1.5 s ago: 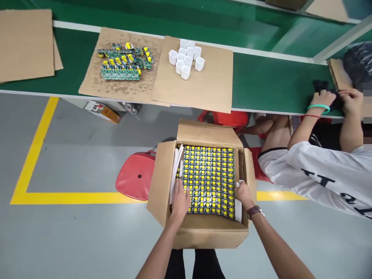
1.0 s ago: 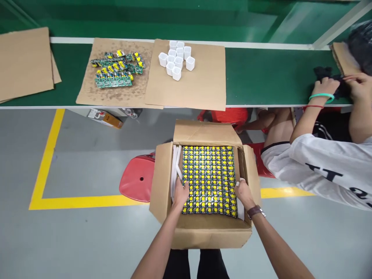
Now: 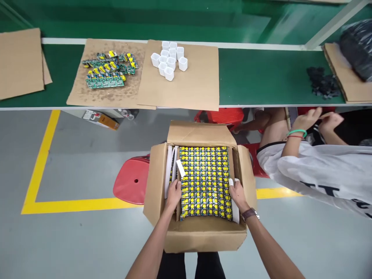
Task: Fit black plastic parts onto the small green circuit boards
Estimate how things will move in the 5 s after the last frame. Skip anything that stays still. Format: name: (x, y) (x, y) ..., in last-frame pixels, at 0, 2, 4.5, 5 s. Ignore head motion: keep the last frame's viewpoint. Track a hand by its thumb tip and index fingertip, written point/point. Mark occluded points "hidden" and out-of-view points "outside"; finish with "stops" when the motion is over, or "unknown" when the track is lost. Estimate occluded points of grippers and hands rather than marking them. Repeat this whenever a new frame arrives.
left hand: (183, 182)/(181, 179) (177, 176)/(175, 174) unknown
right hand: (227, 180)/(228, 178) (228, 187)/(226, 183) unknown

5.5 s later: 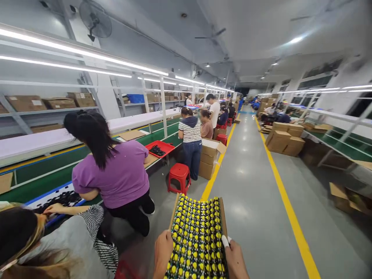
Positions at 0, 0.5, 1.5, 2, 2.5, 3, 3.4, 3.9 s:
cardboard sheet of yellow-topped circuit boards: (198, 239) (184, 180) (163, 154) (163, 151) (166, 150) (145, 162) (142, 168) (141, 166)
left hand: (172, 230)/(171, 239) (168, 178)/(168, 182) (150, 158)/(152, 159) (152, 154)/(153, 156) (155, 154)/(155, 155) (133, 166)/(134, 169) (129, 173)/(128, 175) (129, 172)/(125, 174)

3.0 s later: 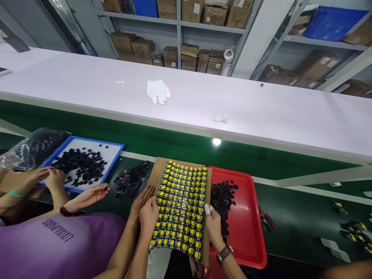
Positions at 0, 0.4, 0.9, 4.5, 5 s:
cardboard sheet of yellow-topped circuit boards: (181, 208) (173, 201) (175, 198) (181, 205) (181, 205)
left hand: (158, 198)/(157, 199) (150, 194)/(148, 194) (146, 199)/(142, 194) (216, 218)/(215, 213) (237, 230)/(236, 221)
right hand: (206, 205)/(202, 206) (195, 198)/(194, 199) (198, 205)/(200, 203) (289, 270)/(284, 255) unknown

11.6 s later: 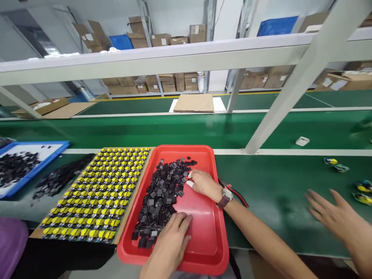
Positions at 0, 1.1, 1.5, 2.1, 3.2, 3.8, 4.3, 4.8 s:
small green circuit board: hidden (171, 215) (185, 214) (191, 216) (195, 225) (199, 225) (195, 221) (188, 226)
small black plastic part: hidden (176, 211) (190, 210) (195, 211) (198, 222) (201, 221) (196, 218) (189, 224)
left hand: (185, 235)/(195, 218) (164, 216)/(168, 203) (183, 223)/(184, 206) (190, 224)/(192, 210) (196, 233)/(199, 220) (197, 233)/(202, 214) (192, 229)/(196, 211) (187, 229)/(192, 217)

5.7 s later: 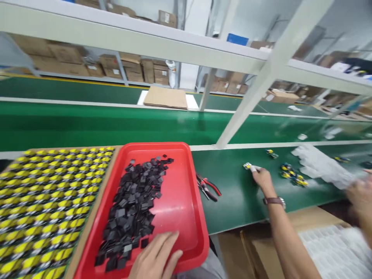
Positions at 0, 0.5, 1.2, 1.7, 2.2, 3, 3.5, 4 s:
small green circuit board: (229, 185) (249, 169) (249, 169) (249, 169) (249, 169) (249, 169) hidden hidden
strip of yellow-topped circuit boards: hidden hidden (38, 275) (152, 230) (164, 245) (164, 254) (173, 255) (178, 232)
left hand: (177, 257)/(177, 237) (141, 273)/(145, 256) (54, 263)/(54, 260) (149, 240)/(153, 221) (171, 248)/(172, 233) (176, 246)/(170, 211) (166, 235)/(159, 213) (154, 234)/(168, 220)

